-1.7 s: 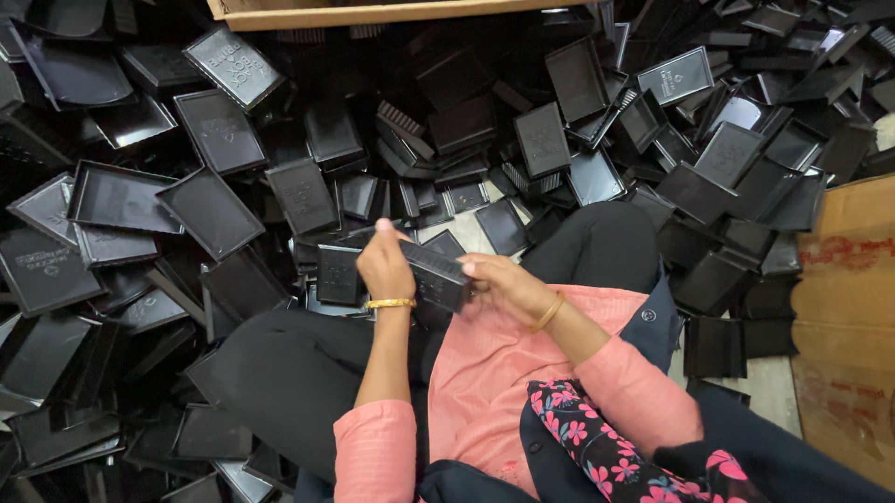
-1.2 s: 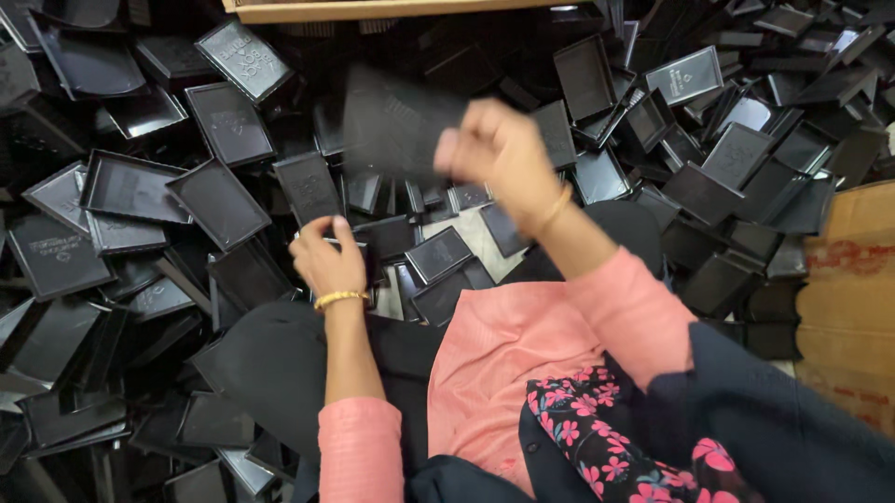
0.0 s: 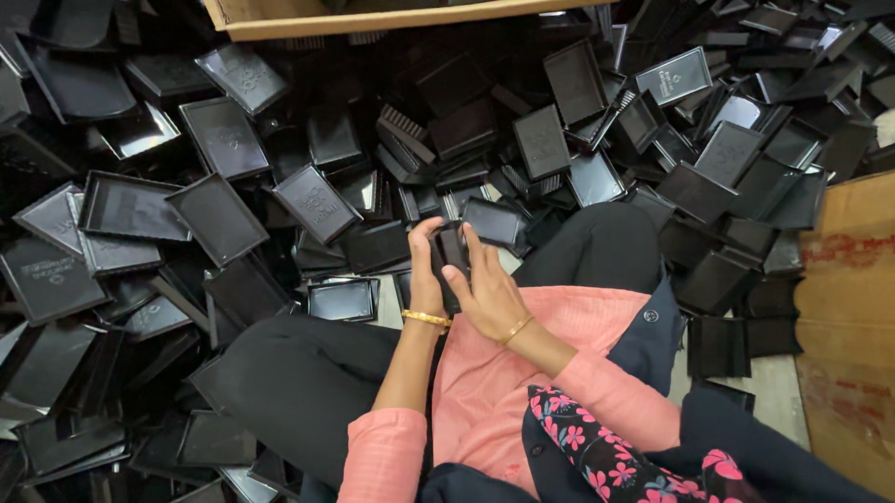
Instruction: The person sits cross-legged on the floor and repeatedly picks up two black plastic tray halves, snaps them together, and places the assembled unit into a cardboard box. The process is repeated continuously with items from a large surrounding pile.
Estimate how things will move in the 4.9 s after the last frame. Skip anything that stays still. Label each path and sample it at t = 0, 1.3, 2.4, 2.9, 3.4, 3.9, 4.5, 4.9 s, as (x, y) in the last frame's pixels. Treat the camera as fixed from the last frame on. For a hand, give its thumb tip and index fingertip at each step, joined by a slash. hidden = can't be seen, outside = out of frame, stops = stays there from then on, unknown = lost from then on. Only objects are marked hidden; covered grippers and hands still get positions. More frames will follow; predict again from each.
black plastic tray half: hidden (357, 208) (435, 279) (437, 282) hidden hidden hidden hidden
black plastic tray half: hidden (474, 212) (447, 277) (439, 292) hidden hidden hidden hidden
black plastic tray half: hidden hidden hidden (434, 241) (438, 236) (399, 258) (433, 268) (438, 271)
black plastic tray half: hidden hidden hidden hidden hidden (477, 210) (452, 262) (441, 282)
left hand: (414, 236)/(440, 222) (384, 211)/(344, 185) (400, 238)/(438, 225) (373, 246)/(403, 272) (432, 219)/(430, 214) (392, 254)/(383, 229) (401, 236)/(427, 211) (384, 231)/(405, 246)
right hand: (449, 270)/(472, 225) (464, 226)/(465, 195) (456, 312)/(455, 266) (460, 303)/(468, 283) (490, 219)/(485, 213) (481, 239)/(495, 220) (429, 282)/(460, 236) (458, 295)/(463, 278)

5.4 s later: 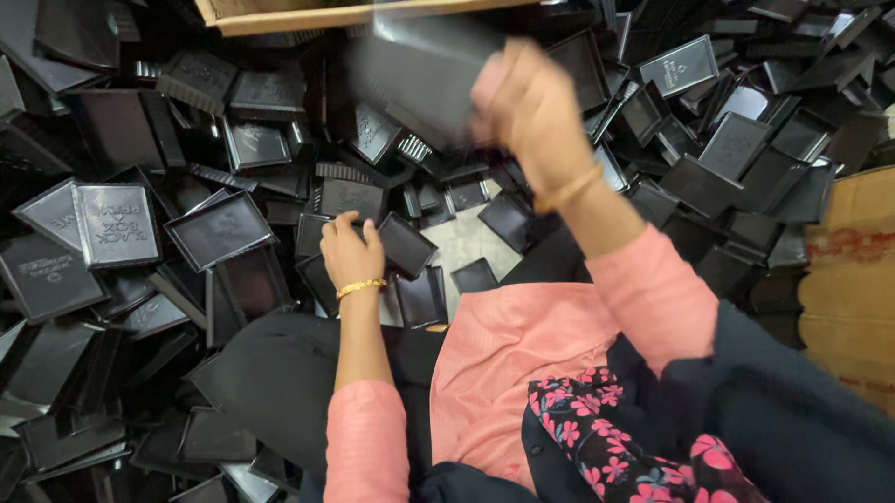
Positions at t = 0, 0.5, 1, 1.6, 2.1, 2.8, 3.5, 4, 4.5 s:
black plastic tray half: (404, 245) (423, 261) (423, 249) (435, 259) (431, 267) hidden hidden hidden hidden
black plastic tray half: hidden (391, 127) (483, 227) (448, 254) (441, 264) hidden hidden hidden hidden
black plastic tray half: hidden hidden hidden hidden hidden (399, 259) (391, 269) (446, 254) (427, 257)
black plastic tray half: hidden hidden hidden hidden hidden hidden (590, 190) (567, 238) (447, 256)
left hand: (369, 223)/(354, 216) (403, 262)/(391, 243) (404, 243)/(384, 220) (383, 226)/(419, 207) (392, 225)/(434, 220) (421, 264)/(407, 262) (429, 262)/(429, 244) (427, 242)/(425, 241) (387, 224)/(395, 216)
right hand: (479, 90)/(491, 96) (361, 185)/(354, 128) (490, 256)/(486, 212) (443, 293)/(452, 239) (455, 283)/(445, 257) (553, 31)/(521, 16) (568, 214)/(592, 158) (556, 267)/(577, 201) (449, 284)/(455, 218)

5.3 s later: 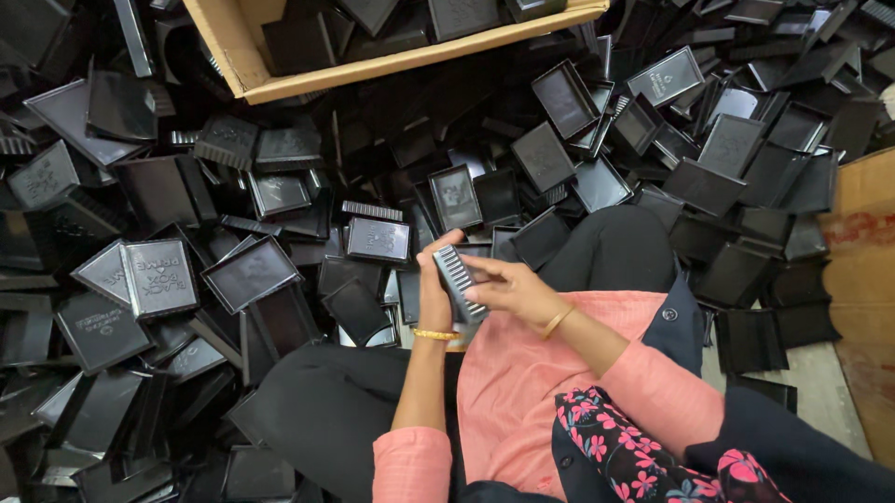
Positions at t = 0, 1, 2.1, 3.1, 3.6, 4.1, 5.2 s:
black plastic tray half: hidden (419, 295) (432, 284) (440, 290) hidden hidden hidden
black plastic tray half: hidden hidden (458, 278) (443, 301) hidden hidden hidden
black plastic tray half: hidden hidden hidden hidden (416, 284) (435, 265) (445, 282)
black plastic tray half: (454, 198) (454, 198) (454, 198) (454, 198) (460, 203) (458, 240) (448, 292)
left hand: (418, 255)/(452, 237) (402, 278)/(389, 278) (388, 264)/(419, 238) (382, 266)/(406, 274) (452, 309)/(447, 303) (412, 260)/(402, 233) (400, 249)/(408, 268)
right hand: (472, 296)/(461, 260) (456, 157)/(452, 144) (461, 321)/(477, 282) (459, 320)/(469, 298) (452, 178)/(464, 165) (477, 274)/(481, 255) (470, 305)/(465, 281)

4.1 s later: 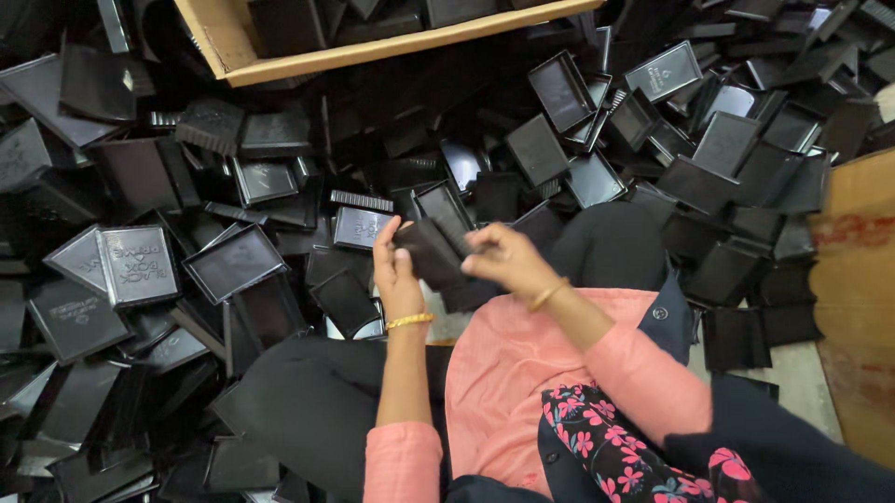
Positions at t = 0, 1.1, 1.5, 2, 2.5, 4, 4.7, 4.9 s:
black plastic tray half: (427, 256) (437, 273) (419, 176) hidden hidden hidden hidden hidden
black plastic tray half: (450, 231) (439, 283) (421, 190) hidden hidden hidden hidden hidden
black plastic tray half: hidden hidden (448, 299) (446, 280) (446, 270) (445, 265) (452, 271) (444, 256)
black plastic tray half: hidden (442, 214) (443, 212) (444, 210) (464, 249) (457, 258) (455, 281) (447, 264)
left hand: (404, 250)/(394, 222) (391, 238)/(399, 258) (391, 251)/(404, 251) (438, 278)/(426, 263) (450, 258)/(438, 233) (406, 238)/(430, 216) (407, 241)/(414, 261) (394, 232)/(404, 242)
right hand: (468, 265)/(473, 246) (461, 297)/(457, 272) (443, 188)/(478, 185) (449, 220)/(461, 199) (467, 274)/(476, 244) (461, 291)/(466, 243) (465, 294)/(482, 288) (453, 269)/(475, 251)

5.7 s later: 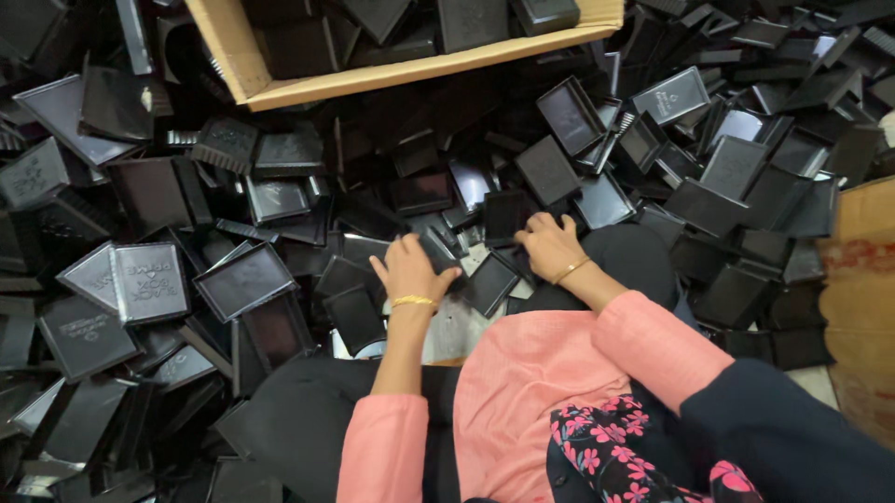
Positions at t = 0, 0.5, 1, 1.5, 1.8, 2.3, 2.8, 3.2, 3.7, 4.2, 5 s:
black plastic tray half: (434, 254) (439, 288) (449, 303) (439, 292) hidden hidden hidden hidden hidden hidden hidden
black plastic tray half: (538, 245) (474, 272) (459, 299) (442, 302) hidden hidden hidden hidden hidden hidden hidden
black plastic tray half: hidden hidden hidden hidden (410, 278) (451, 275) (445, 279) (459, 297) (425, 256) hidden hidden
black plastic tray half: hidden hidden hidden hidden hidden (484, 256) (477, 264) (469, 294) (428, 265) hidden hidden
left hand: (451, 275)/(413, 243) (408, 259)/(431, 239) (419, 256)/(455, 254) (381, 262)/(413, 276) (389, 255)/(381, 243) (459, 266)/(434, 238) (405, 251)/(434, 242) (432, 253)/(462, 259) (355, 239)/(388, 247) (427, 272)/(420, 266) (457, 273)/(462, 260)
right hand: (530, 251)/(520, 239) (469, 305)/(471, 251) (462, 315)/(460, 279) (452, 322)/(467, 298) (485, 116)/(472, 96) (504, 264)/(505, 239) (476, 292)/(490, 246) (479, 311)/(471, 289) (450, 265)/(464, 248) (491, 217)/(492, 172) (541, 234)/(547, 221)

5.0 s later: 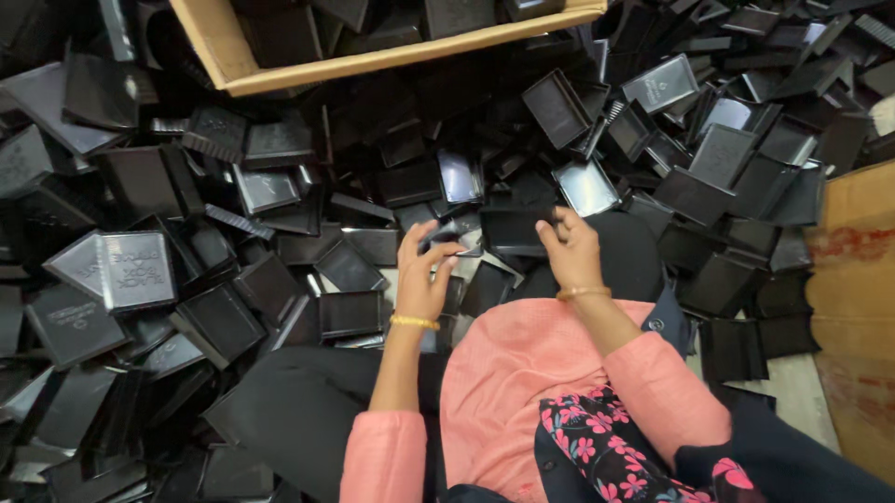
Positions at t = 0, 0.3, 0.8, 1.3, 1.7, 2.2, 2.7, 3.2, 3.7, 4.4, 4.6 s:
black plastic tray half: (450, 235) (417, 259) (441, 273) (430, 281) (431, 270) (400, 183) hidden hidden hidden hidden hidden
black plastic tray half: (515, 231) (455, 266) (448, 256) (443, 271) (435, 280) (404, 194) hidden hidden hidden hidden hidden
black plastic tray half: hidden hidden hidden hidden hidden hidden (375, 202) (412, 262) (452, 253) (449, 260) (430, 270)
black plastic tray half: (459, 176) (459, 176) (459, 176) (459, 176) (459, 176) (467, 178) (473, 179) (502, 207) (475, 234) (459, 269) (435, 281)
left hand: (450, 264)/(454, 251) (397, 248)/(398, 233) (392, 238)/(442, 234) (377, 242)/(424, 236) (377, 238)/(410, 250) (333, 240)/(367, 227) (392, 192)/(373, 203) (373, 242)/(409, 214) (421, 226)/(441, 214) (404, 228)/(416, 239) (379, 242)/(396, 252)
right hand: (533, 225)/(539, 212) (459, 295)/(460, 257) (487, 272)/(456, 239) (466, 324)/(438, 270) (458, 295)/(447, 257) (447, 204)/(454, 188) (465, 198)/(479, 161) (504, 216)/(506, 187) (472, 267)/(480, 220) (467, 275)/(463, 264) (445, 299)/(447, 270)

